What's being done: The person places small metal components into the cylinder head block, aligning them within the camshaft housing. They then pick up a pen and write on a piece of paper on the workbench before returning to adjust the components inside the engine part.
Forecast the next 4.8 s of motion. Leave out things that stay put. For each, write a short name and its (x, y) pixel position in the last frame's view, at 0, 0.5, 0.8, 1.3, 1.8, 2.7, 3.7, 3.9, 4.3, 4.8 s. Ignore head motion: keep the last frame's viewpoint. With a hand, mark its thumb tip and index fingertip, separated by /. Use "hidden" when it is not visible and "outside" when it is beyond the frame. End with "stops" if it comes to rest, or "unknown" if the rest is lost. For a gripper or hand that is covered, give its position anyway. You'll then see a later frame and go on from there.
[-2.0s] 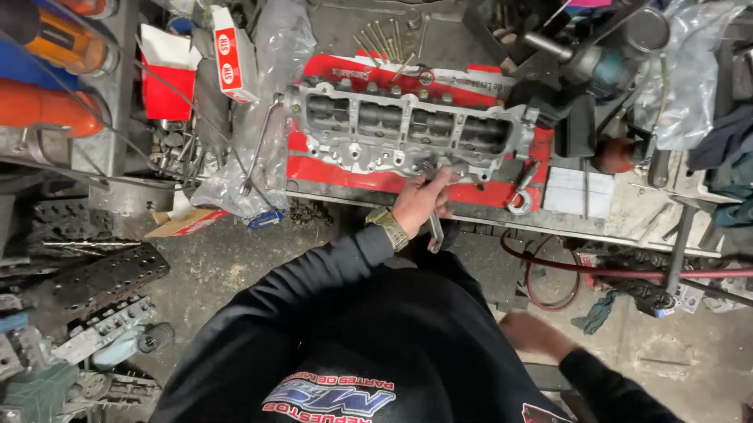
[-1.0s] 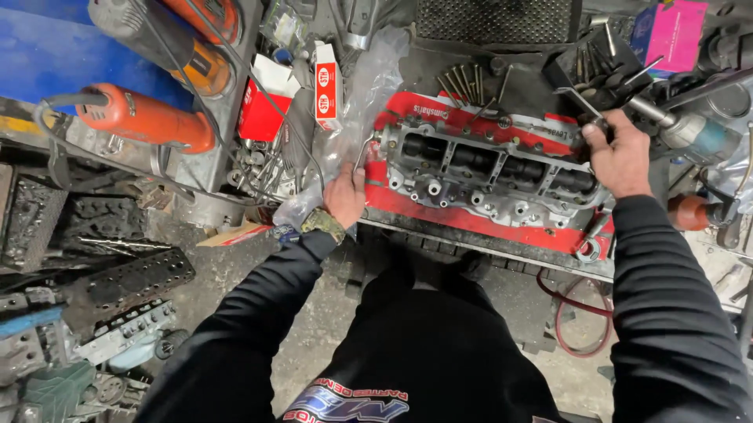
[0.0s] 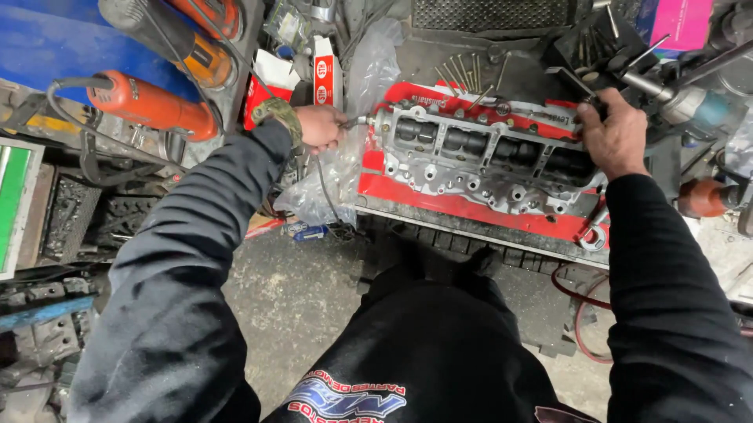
metal feeler gauge set: (581, 88) (572, 102) (580, 101) (562, 102) (485, 192) (521, 235) (525, 203) (531, 200) (526, 198) (531, 191)
long steel socket wrench: (351, 122) (354, 138) (360, 142) (354, 161) (374, 154) stops
left hand: (340, 135)/(345, 140) (345, 158)/(348, 139) (353, 174)/(338, 174) (370, 175)/(352, 181) (472, 178)/(480, 156) (527, 232)/(521, 217) (519, 185)/(513, 181) (524, 181)/(515, 176) (523, 174)/(517, 175) (515, 177)/(509, 177)
right hand: (589, 110)/(594, 104) (582, 125)/(587, 115) (588, 125)/(595, 114) (572, 114)/(578, 105) (494, 195)/(493, 191) (549, 225)/(534, 221) (550, 235)/(548, 214) (536, 226)/(550, 204) (535, 217)/(547, 198) (558, 191)/(555, 183)

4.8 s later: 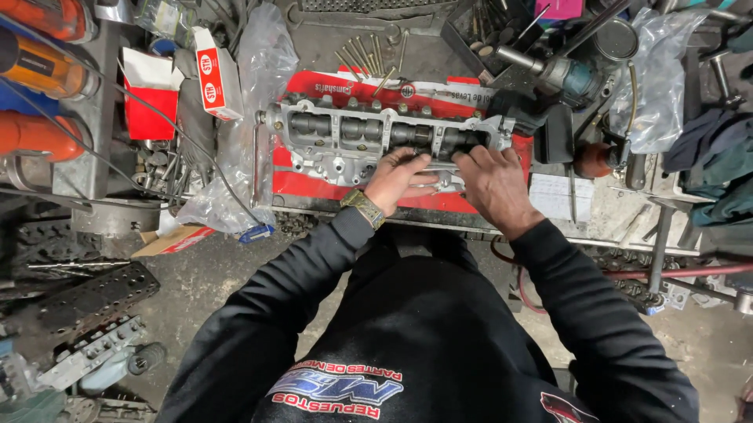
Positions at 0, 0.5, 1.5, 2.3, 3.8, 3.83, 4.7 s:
left hand: (424, 156)/(422, 156) (439, 156)/(434, 155) (436, 150)/(430, 153) (435, 155)/(428, 157) (409, 148)/(401, 146) (409, 148)/(402, 146) (425, 155)/(430, 163)
right hand: (463, 166)/(459, 158) (481, 162)/(473, 152) (478, 146)/(476, 150) (473, 151)/(473, 156) (449, 183)/(450, 176) (448, 183)/(450, 175) (462, 172)/(460, 177)

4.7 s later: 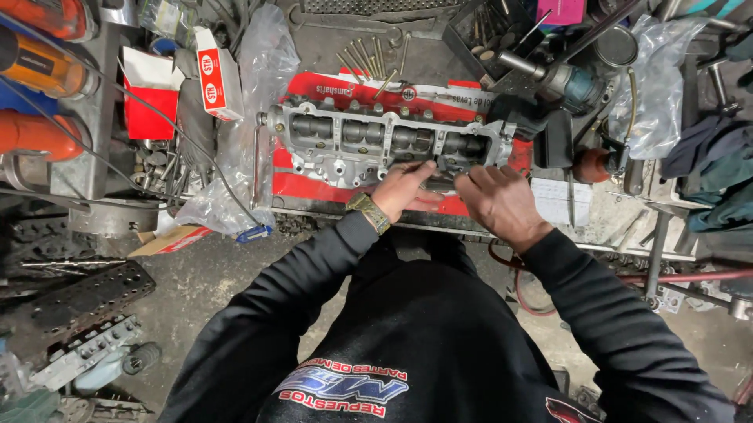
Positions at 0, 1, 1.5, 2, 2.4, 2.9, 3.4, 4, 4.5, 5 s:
metal feeler gauge set: (441, 181) (458, 164) (458, 166) (455, 167) (455, 167) (445, 180) (443, 187) (445, 172) (456, 174) (452, 174)
left hand: (431, 161)/(435, 169) (444, 155)/(445, 159) (445, 159)/(446, 163) (442, 162)/(441, 166) (442, 159)/(441, 163) (437, 167)/(436, 170) (440, 175)/(435, 179) (429, 163)/(427, 165) (443, 161)/(440, 164) (438, 166)/(436, 169)
right hand: (468, 180)/(467, 184) (486, 155)/(483, 162) (485, 154)/(479, 157) (483, 160)/(479, 161) (480, 156)/(478, 159) (461, 186)/(465, 185) (461, 199)/(454, 197) (470, 163)/(469, 171) (479, 156)/(477, 162) (481, 171)/(478, 175)

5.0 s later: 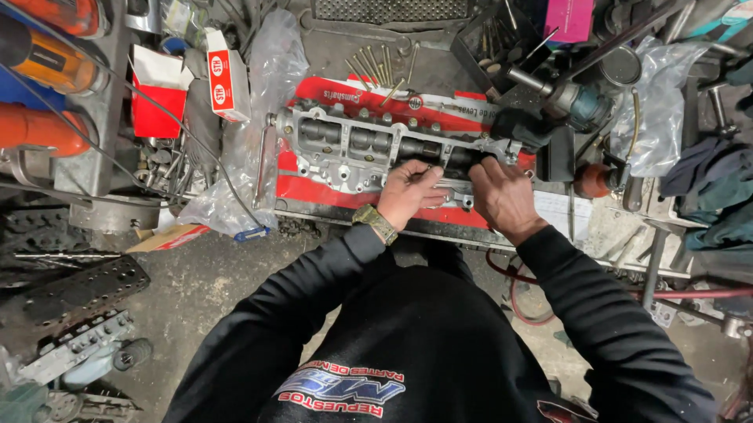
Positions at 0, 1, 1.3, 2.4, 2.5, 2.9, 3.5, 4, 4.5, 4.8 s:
metal feeler gauge set: (453, 182) (444, 195) (447, 194) (447, 196) (446, 190) (443, 190) (445, 179) (440, 195) (444, 185) (444, 188)
right hand: (482, 180)/(479, 184) (469, 207)/(450, 198) (471, 201)/(456, 198) (468, 203)/(457, 198) (470, 192)/(464, 189) (465, 194)/(462, 186) (468, 177)/(465, 176) (456, 212)/(439, 205) (467, 186)/(459, 184) (461, 188)/(459, 187)

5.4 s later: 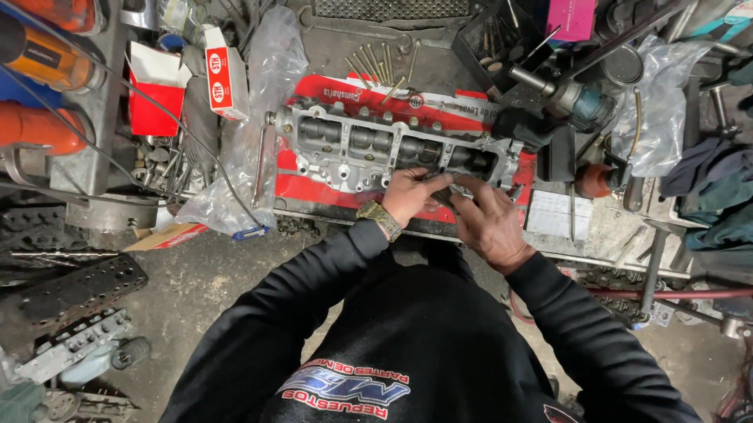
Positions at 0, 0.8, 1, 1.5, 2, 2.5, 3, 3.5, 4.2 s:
metal feeler gauge set: (445, 194) (444, 199) (441, 204) (443, 175) (446, 201) (440, 193) (441, 178) (442, 197) (443, 180)
left hand: (444, 180)/(437, 179) (447, 186)/(447, 184) (450, 190)/(440, 191) (427, 167)/(429, 171) (442, 185)/(443, 189) (445, 180)/(434, 182) (426, 165)/(426, 169) (446, 185)/(438, 191) (436, 177)/(430, 180)
right hand: (457, 202)/(451, 196) (462, 217)/(451, 212) (461, 224)/(447, 216) (466, 178)/(461, 174) (458, 208)/(459, 209) (460, 199)/(451, 200) (463, 181)/(459, 179) (460, 211)/(451, 207) (464, 178)/(461, 182)

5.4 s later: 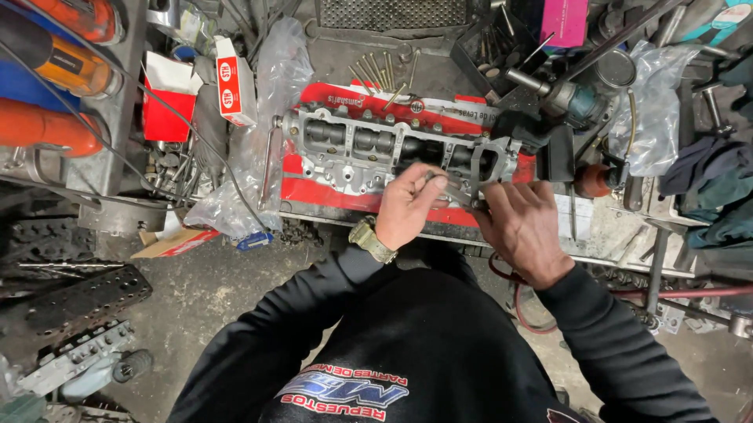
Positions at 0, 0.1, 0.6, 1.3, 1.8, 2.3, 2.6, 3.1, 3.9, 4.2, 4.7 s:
metal feeler gauge set: (461, 188) (453, 191) (446, 191) (448, 191) (447, 198) (448, 202) (449, 186) (448, 179) (440, 179) (442, 180) (448, 177)
left hand: (439, 180)/(443, 175) (433, 175)/(438, 170) (421, 179)/(431, 165) (423, 177)/(433, 168) (431, 181)/(434, 177) (447, 188)/(448, 195) (435, 176)/(435, 180) (435, 177)/(435, 177) (431, 174)/(431, 175) (433, 176)/(433, 176) (434, 181)/(432, 180)
right hand: (488, 196)/(495, 186) (464, 208)/(475, 196) (460, 209)/(465, 194) (461, 208)/(469, 195) (453, 216)/(454, 195) (473, 210)/(462, 203) (472, 181)/(468, 186) (471, 171)/(468, 177) (468, 176)/(462, 175) (469, 177)/(463, 177) (481, 180)/(477, 169)

